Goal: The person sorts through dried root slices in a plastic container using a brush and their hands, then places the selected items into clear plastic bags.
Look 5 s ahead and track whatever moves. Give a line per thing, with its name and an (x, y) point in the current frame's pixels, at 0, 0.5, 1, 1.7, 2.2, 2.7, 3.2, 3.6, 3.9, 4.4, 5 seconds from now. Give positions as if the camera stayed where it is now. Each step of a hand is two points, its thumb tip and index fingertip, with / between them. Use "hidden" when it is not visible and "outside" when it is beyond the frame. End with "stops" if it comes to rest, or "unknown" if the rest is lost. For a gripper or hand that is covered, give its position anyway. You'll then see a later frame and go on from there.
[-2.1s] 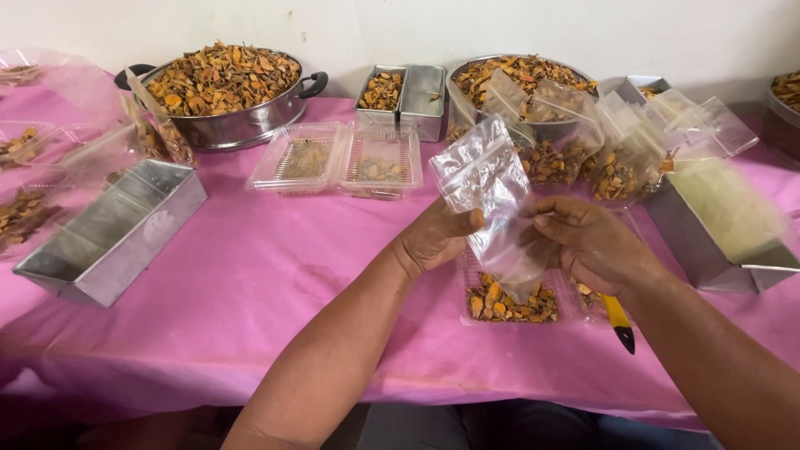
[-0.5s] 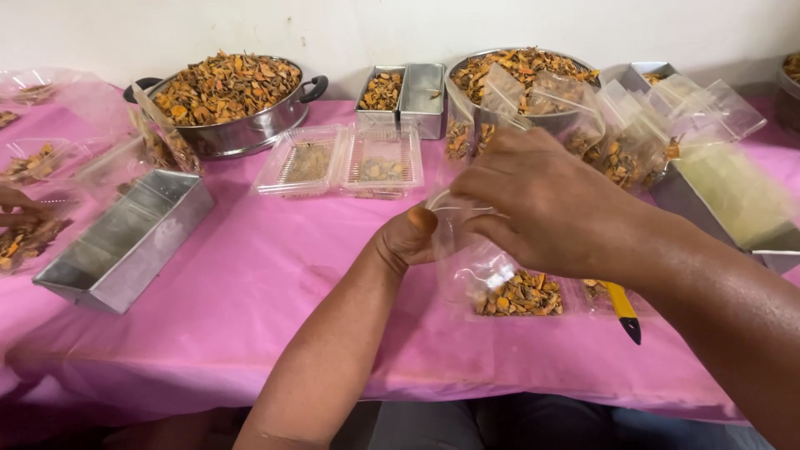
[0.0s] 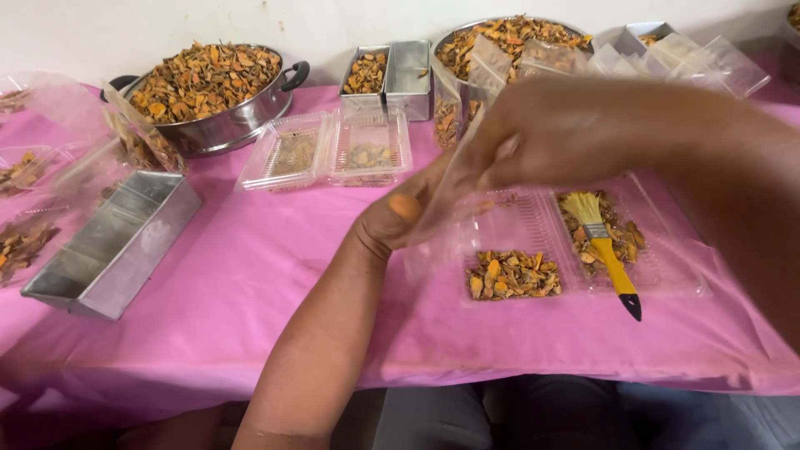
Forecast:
clear plastic zip bag: (450, 200) (476, 193) (483, 167) (504, 142) (504, 158) (500, 156) (465, 208) (422, 197) (418, 203) (434, 206) (436, 204)
bunch of dried orange root slices: (512, 276) (512, 276) (512, 276) (512, 276) (512, 276) (512, 276) (512, 276) (512, 276) (512, 276) (516, 264) (527, 201)
left hand: (400, 202)/(497, 124) (421, 255)/(503, 169) (422, 241)/(468, 139) (472, 205)/(456, 115) (443, 163)/(466, 134) (463, 178)/(468, 146) (509, 263)/(503, 143) (482, 251)/(472, 138) (474, 252)/(475, 148) (494, 263)/(487, 151) (485, 251)/(492, 139)
right hand: (478, 180)/(459, 185) (529, 174)/(511, 189) (535, 193)/(517, 192) (537, 193)/(517, 185) (537, 205)/(503, 186) (518, 193)/(520, 163) (497, 241)/(468, 228) (511, 219)/(482, 203) (550, 276)/(507, 253) (525, 264)/(507, 252) (525, 201)/(523, 172)

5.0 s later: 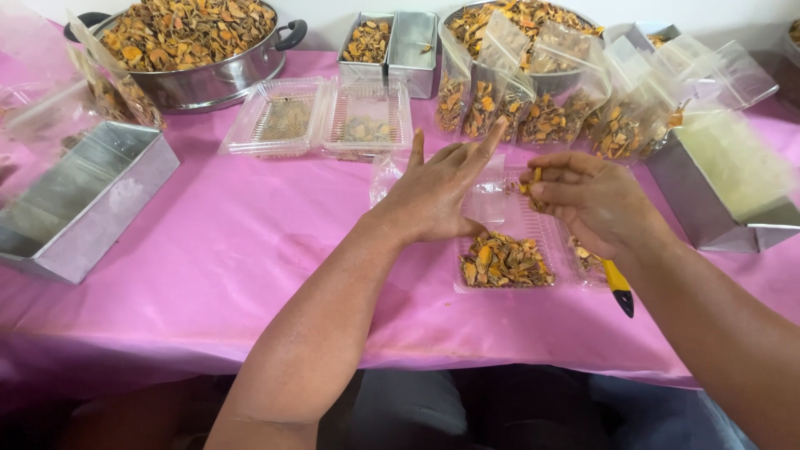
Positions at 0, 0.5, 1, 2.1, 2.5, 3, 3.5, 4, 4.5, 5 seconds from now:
clear plastic zip bag: (441, 185) (451, 179) (438, 130) (439, 177) (436, 181) (435, 178) (446, 182) (475, 163) (426, 131) (431, 175)
bunch of dried orange root slices: (535, 190) (505, 183) (504, 260) (499, 254) (504, 247) (532, 194) (504, 174) (500, 260) (500, 260) (499, 254)
left hand: (486, 239)/(509, 122) (500, 223)/(497, 103) (477, 139)/(376, 37) (484, 235)/(500, 119) (478, 237)/(504, 121) (476, 234)/(503, 122) (484, 222)/(500, 116) (518, 203)/(474, 72) (470, 124)/(352, 21) (479, 227)/(501, 112)
right hand: (532, 190)/(532, 160) (516, 161)/(516, 141) (553, 130)/(555, 106) (509, 253)/(484, 231) (512, 244)/(493, 236) (539, 204)/(525, 188) (495, 182)/(491, 153) (529, 150)/(510, 110) (492, 262)/(471, 216) (493, 255)/(484, 243)

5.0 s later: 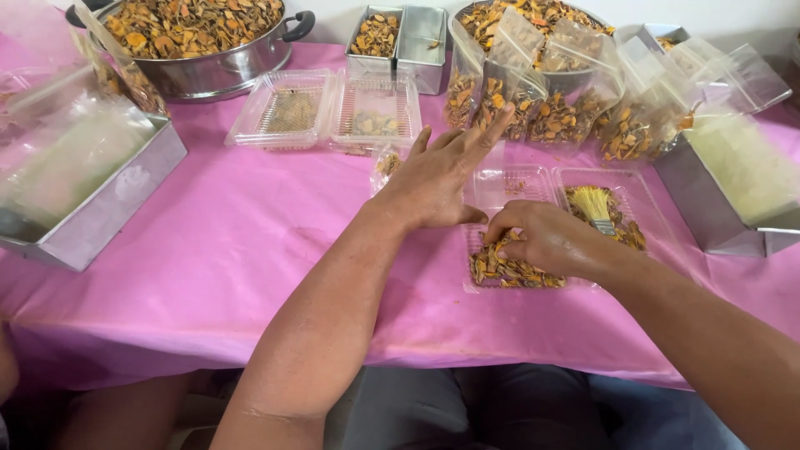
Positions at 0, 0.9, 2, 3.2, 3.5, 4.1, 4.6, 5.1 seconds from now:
clear plastic zip bag: (440, 172) (453, 178) (467, 143) (442, 137) (482, 131) (512, 112) (517, 115) (523, 119)
bunch of dried orange root slices: (508, 254) (547, 190) (526, 268) stops
left hand: (487, 226)/(514, 110) (497, 239)/(514, 111) (486, 127)/(414, 37) (416, 101)/(404, 44) (402, 94)/(494, 70) (507, 128)/(521, 122) (494, 138)/(507, 133) (497, 144)/(499, 137)
right hand: (500, 254)/(491, 243) (548, 201)/(539, 185) (592, 89)/(587, 62) (456, 222)/(498, 96) (505, 148)/(510, 132) (528, 131)/(534, 121) (560, 112)/(567, 102) (549, 126)/(559, 111)

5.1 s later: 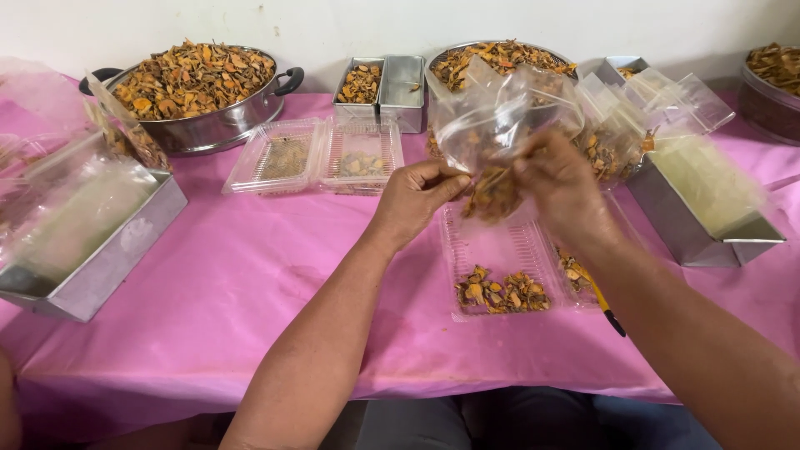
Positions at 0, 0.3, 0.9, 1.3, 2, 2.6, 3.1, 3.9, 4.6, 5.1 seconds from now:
clear plastic zip bag: (490, 156) (503, 151) (488, 165) (493, 165) (485, 176) (496, 173) (471, 198) (446, 210) (440, 221) (437, 226)
bunch of dried orange root slices: (501, 292) (501, 292) (501, 292) (501, 292) (501, 292) (501, 292) (501, 292) (501, 292) (496, 292) (510, 258)
left hand: (469, 180)/(470, 174) (460, 170)/(460, 158) (460, 169)/(462, 159) (466, 181)/(467, 183) (471, 190)/(471, 188) (459, 182)/(464, 170) (475, 211)/(492, 146) (473, 276)/(467, 156) (463, 277)/(479, 170) (467, 283)/(488, 174)
right hand: (514, 161)/(520, 148) (529, 152)/(539, 142) (519, 160)/(519, 144) (511, 167)/(501, 159) (500, 178)/(488, 174) (522, 162)/(508, 162) (489, 184)/(470, 175) (539, 295)/(499, 275) (519, 307)/(491, 298) (516, 267)/(497, 253)

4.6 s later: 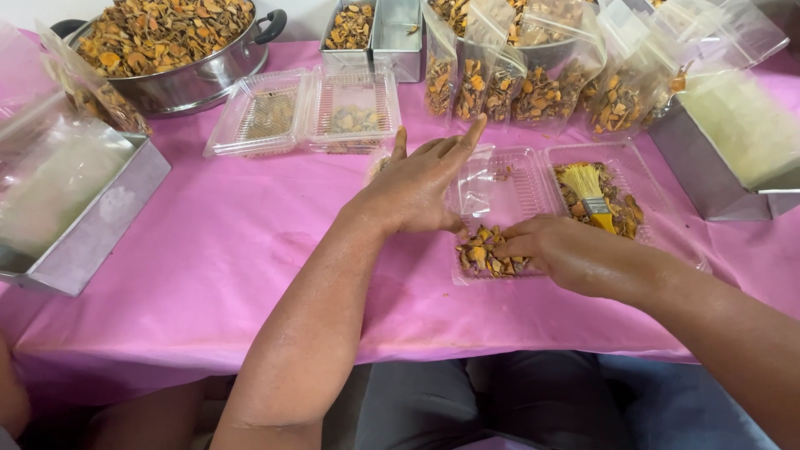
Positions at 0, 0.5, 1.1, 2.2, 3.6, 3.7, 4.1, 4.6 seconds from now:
clear plastic zip bag: (440, 177) (436, 183) (442, 182) (419, 125) (463, 150) stops
bunch of dried orange root slices: (500, 254) (519, 216) (498, 172) (472, 249) (536, 173) (549, 141) (507, 127) (496, 150)
left hand: (465, 238)/(483, 117) (469, 244)/(493, 122) (487, 236)/(491, 110) (436, 124)/(345, 12) (501, 215)/(477, 71) (502, 215)/(476, 73) (503, 209)/(472, 71) (503, 202)/(475, 69)
right hand: (525, 269)/(495, 259) (523, 226)/(503, 211) (519, 170)/(513, 151) (467, 253)/(452, 233) (530, 187)/(514, 171) (545, 153)/(535, 125) (496, 142)/(494, 114) (527, 136)/(494, 109)

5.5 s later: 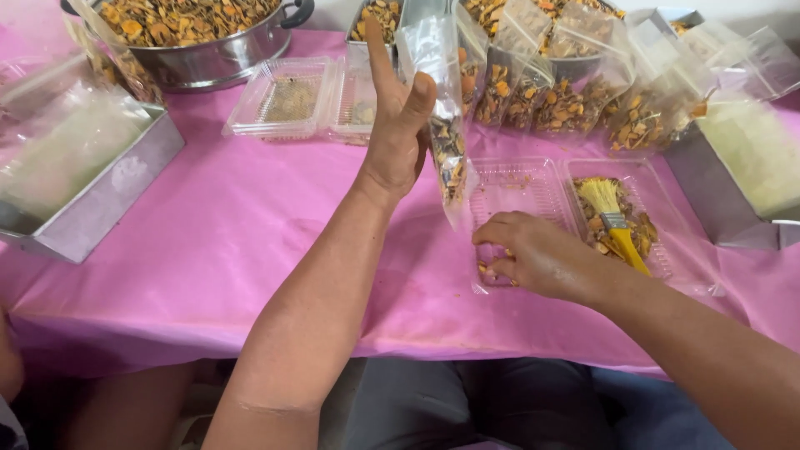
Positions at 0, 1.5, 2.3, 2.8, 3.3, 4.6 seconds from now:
clear plastic zip bag: (440, 119) (473, 131) (510, 150) (508, 157) (441, 109) (464, 118)
bunch of dried orange root slices: (498, 265) (515, 274) (581, 141) (528, 154) (452, 147) (455, 180)
left hand: (417, 85)/(371, 17) (508, 153)/(415, 30) (531, 218)/(504, 68) (530, 219)/(507, 76) (450, 96)/(357, 22) (503, 132)/(398, 36)
right hand: (488, 269)/(476, 246) (550, 269)/(495, 269) (578, 147)/(565, 123) (536, 150)/(530, 133) (559, 200)/(539, 188) (511, 257)/(488, 250)

